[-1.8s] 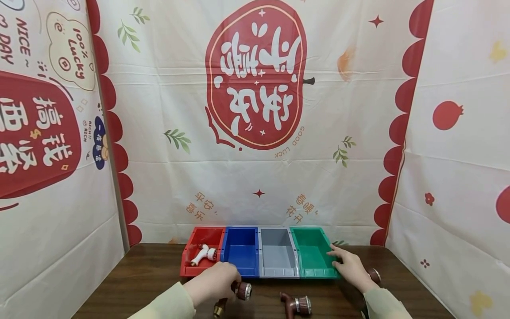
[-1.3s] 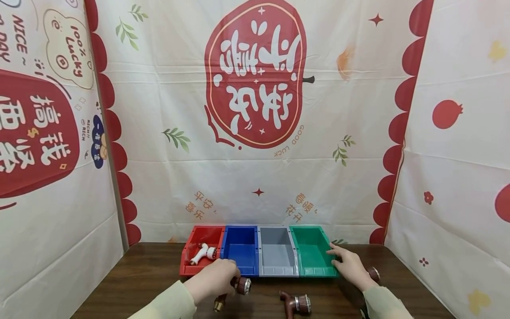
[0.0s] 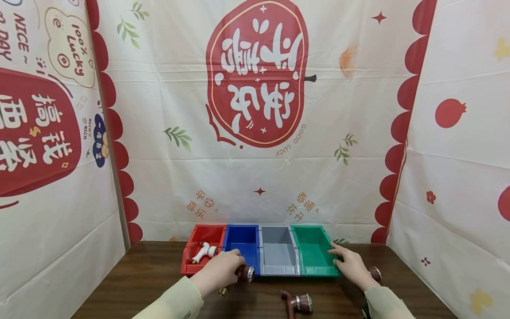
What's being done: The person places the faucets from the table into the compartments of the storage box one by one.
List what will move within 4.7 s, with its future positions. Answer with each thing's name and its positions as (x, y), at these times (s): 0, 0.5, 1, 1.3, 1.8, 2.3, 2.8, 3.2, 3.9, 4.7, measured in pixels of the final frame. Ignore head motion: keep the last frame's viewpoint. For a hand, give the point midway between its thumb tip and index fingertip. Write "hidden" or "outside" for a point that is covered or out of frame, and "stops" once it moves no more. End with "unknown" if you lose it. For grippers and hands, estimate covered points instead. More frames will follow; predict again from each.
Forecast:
brown faucet with silver-ringed knob: (240, 274) (242, 268) (243, 263) (244, 259) (245, 253) (246, 250) (247, 244) stops
left hand: (249, 274) (250, 268) (252, 262) (253, 258) (254, 253) (254, 249) (255, 245) (254, 243) stops

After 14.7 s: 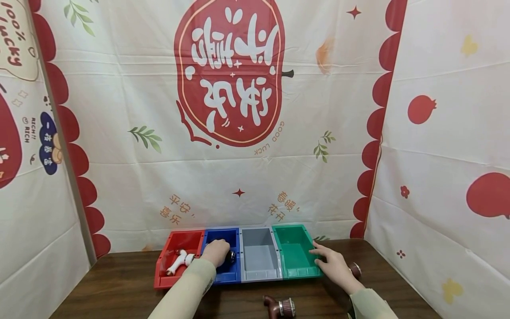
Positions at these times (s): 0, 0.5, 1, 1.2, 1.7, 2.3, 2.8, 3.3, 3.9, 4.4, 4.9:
left hand: (233, 255) (233, 255) (233, 256) (233, 256) (233, 256) (233, 257) (233, 254) (221, 249) (178, 254) (171, 264) (172, 264)

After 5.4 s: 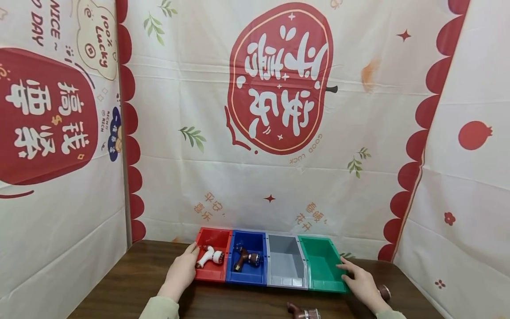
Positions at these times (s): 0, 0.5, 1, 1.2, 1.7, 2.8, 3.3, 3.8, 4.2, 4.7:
right hand: (348, 271) (347, 270) (347, 270) (347, 270) (351, 266) (320, 278) (308, 298) (302, 316) outside outside

